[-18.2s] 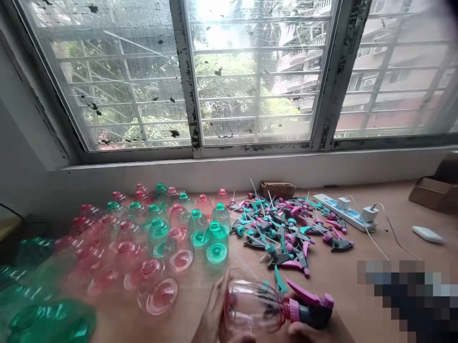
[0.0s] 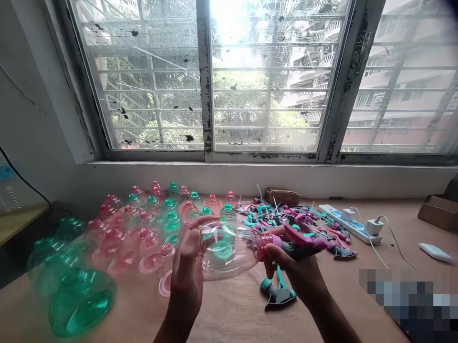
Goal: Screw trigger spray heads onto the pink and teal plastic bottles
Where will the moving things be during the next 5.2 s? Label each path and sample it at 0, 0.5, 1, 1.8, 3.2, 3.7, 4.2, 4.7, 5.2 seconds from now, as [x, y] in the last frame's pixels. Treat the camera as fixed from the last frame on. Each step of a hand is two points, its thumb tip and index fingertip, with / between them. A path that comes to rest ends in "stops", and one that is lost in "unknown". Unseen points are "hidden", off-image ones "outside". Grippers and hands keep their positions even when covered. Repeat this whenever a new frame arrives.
pink translucent bottle: [228, 250] [227, 253] [225, 244] [229, 244] [231, 235] [231, 235] [231, 240] [231, 242] [236, 240]
pink and gray trigger spray head: [295, 244] [307, 291] [297, 264] [306, 262] [295, 242] [295, 253] [298, 251] [305, 246] [304, 239]
left hand: [196, 227]/[213, 222] [193, 217]/[218, 217] [191, 221]/[212, 209] [194, 224]/[214, 209] [206, 224]/[216, 207] [204, 219]/[220, 209] [205, 223]/[213, 204] [188, 242]/[206, 204] [224, 256]/[212, 204]
right hand: [264, 244]/[265, 244] [259, 275]/[267, 255] [259, 260]/[264, 248] [264, 257]/[271, 243] [263, 241]/[265, 243] [261, 250]/[267, 239] [262, 249]/[267, 240] [269, 246]/[267, 240] [273, 238]/[269, 244]

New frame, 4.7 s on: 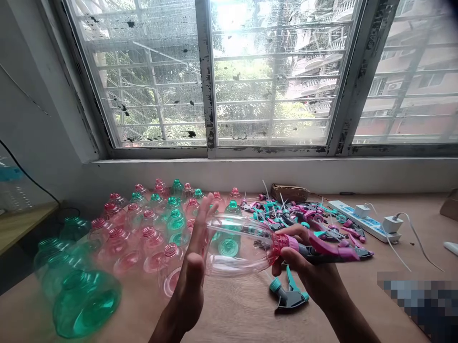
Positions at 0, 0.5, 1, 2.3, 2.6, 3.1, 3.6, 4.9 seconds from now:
pink translucent bottle: [238, 246] [244, 244] [239, 241] [235, 241] [243, 233] [231, 255] [242, 256] [252, 263]
pink and gray trigger spray head: [323, 250] [321, 241] [325, 264] [317, 298] [329, 251] [315, 315] [311, 239] hidden
left hand: [189, 248]/[209, 203] [230, 264]/[215, 204] [205, 230]/[220, 208] [201, 229]/[212, 209] [227, 250]/[212, 203] [195, 218]/[218, 217] [223, 267]/[217, 215] [217, 223]/[239, 218]
right hand: [281, 249]/[278, 242] [285, 240]/[280, 246] [275, 257]/[282, 242] [271, 273]/[278, 254] [286, 253]/[285, 246] [265, 309]/[270, 262] [292, 241]/[277, 246] unknown

